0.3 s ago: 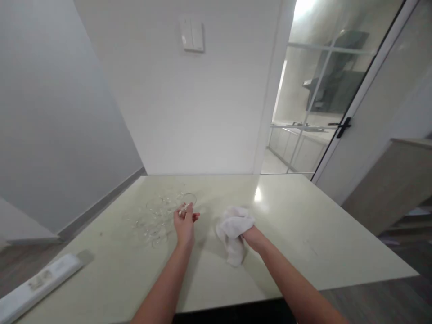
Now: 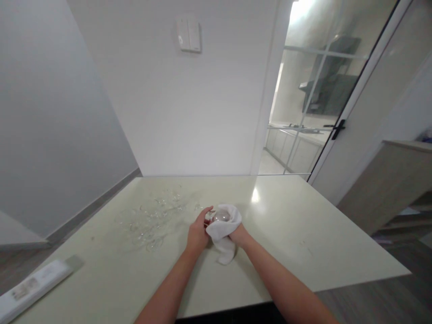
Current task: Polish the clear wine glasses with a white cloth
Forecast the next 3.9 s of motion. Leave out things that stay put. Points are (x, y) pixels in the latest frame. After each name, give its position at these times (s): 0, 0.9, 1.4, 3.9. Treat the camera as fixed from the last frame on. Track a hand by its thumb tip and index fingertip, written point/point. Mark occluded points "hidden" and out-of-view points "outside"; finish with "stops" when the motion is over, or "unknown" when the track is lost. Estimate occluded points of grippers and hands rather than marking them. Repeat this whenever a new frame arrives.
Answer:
clear wine glass: (219, 216) (222, 217) (218, 225) (220, 227)
left hand: (212, 221)/(211, 208) (208, 214)/(208, 218) (203, 209)/(207, 218) (202, 209)/(208, 221)

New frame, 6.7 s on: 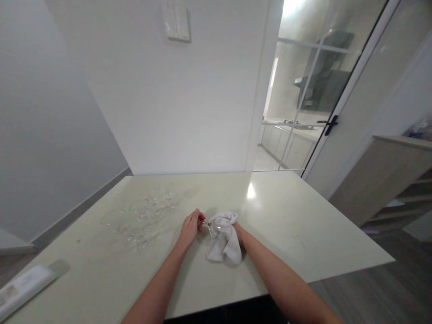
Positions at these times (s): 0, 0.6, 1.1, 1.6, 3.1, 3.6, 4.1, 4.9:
white cloth: (224, 240) (224, 240) (224, 241) (223, 240) (224, 240) (230, 228) (233, 219) (228, 213)
clear wine glass: (216, 228) (216, 227) (216, 228) (216, 228) (216, 228) (223, 216) (224, 211) (222, 220)
left hand: (201, 208)/(204, 220) (199, 209)/(203, 219) (200, 209)/(203, 219) (200, 209)/(203, 219) (200, 210)/(203, 220) (211, 215)/(206, 220) (217, 220)/(211, 225) (219, 226)/(216, 230)
right hand: (215, 229)/(215, 230) (215, 224)/(212, 230) (212, 226)/(207, 228) (212, 226)/(210, 229) (213, 223)/(211, 228) (219, 213)/(216, 221) (226, 202)/(218, 215) (225, 209)/(228, 206)

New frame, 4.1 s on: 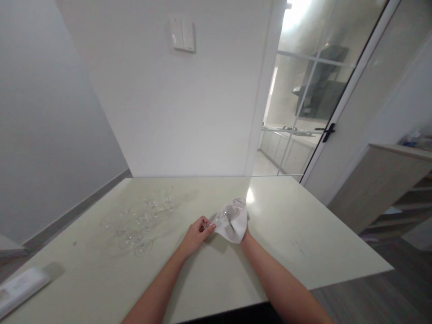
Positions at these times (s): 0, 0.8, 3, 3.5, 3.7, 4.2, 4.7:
white cloth: (232, 224) (227, 218) (217, 237) (218, 237) (220, 239) (220, 241) (221, 222)
clear wine glass: (223, 216) (221, 224) (211, 223) (210, 226) (209, 223) (211, 226) (205, 220)
left hand: (216, 225)/(210, 229) (218, 231)/(215, 235) (206, 221)/(210, 214) (215, 232)/(210, 215) (210, 230)/(211, 214) (208, 230)/(213, 214) (209, 228)/(198, 208)
right hand: (225, 207)/(218, 219) (224, 214)/(227, 211) (207, 243)/(208, 235) (203, 240)/(200, 234) (206, 241)/(206, 240) (212, 242)/(209, 242) (218, 214)/(214, 215)

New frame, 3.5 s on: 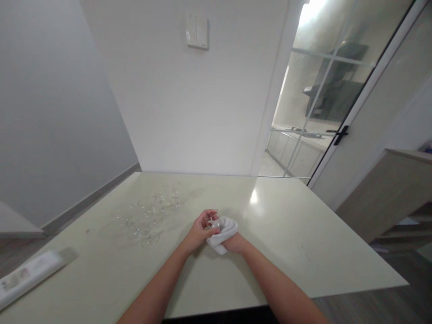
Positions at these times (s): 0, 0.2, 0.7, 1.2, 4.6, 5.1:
white cloth: (222, 235) (224, 237) (224, 239) (226, 220) (223, 214) (223, 216)
clear wine glass: (215, 223) (214, 221) (216, 223) (210, 217) (264, 200) (264, 200)
clear wine glass: (151, 236) (151, 236) (151, 236) (151, 236) (136, 235) (196, 208)
left hand: (219, 230)/(215, 213) (215, 228)/(216, 211) (213, 227)/(218, 212) (214, 225)/(204, 205) (159, 223)/(121, 224) (206, 213)/(193, 197)
right hand: (208, 237)/(205, 231) (211, 239)/(210, 237) (216, 239)/(213, 239) (223, 212)/(219, 213) (239, 218)/(226, 213) (250, 210)/(225, 211)

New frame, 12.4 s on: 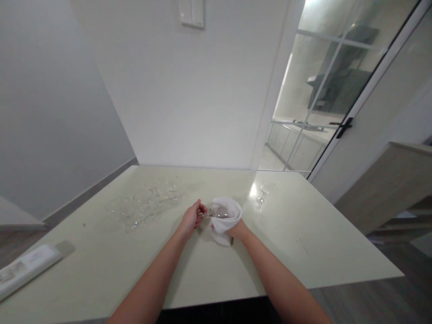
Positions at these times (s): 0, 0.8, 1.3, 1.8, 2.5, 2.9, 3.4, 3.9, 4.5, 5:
white cloth: hidden (224, 217) (225, 214) (225, 215) (224, 217) (223, 219) (223, 219) (224, 217) (228, 213) (233, 208)
clear wine glass: (217, 212) (214, 208) (209, 206) (214, 212) (213, 212) (213, 213) (214, 211) (213, 211) (216, 213) (222, 211)
left hand: (202, 200)/(205, 211) (198, 201)/(198, 209) (194, 200)/(195, 207) (201, 201)/(202, 210) (201, 201)/(202, 210) (201, 201)/(202, 210) (200, 200)/(202, 210) (201, 201)/(203, 210) (207, 202)/(206, 210) (220, 212)/(214, 216)

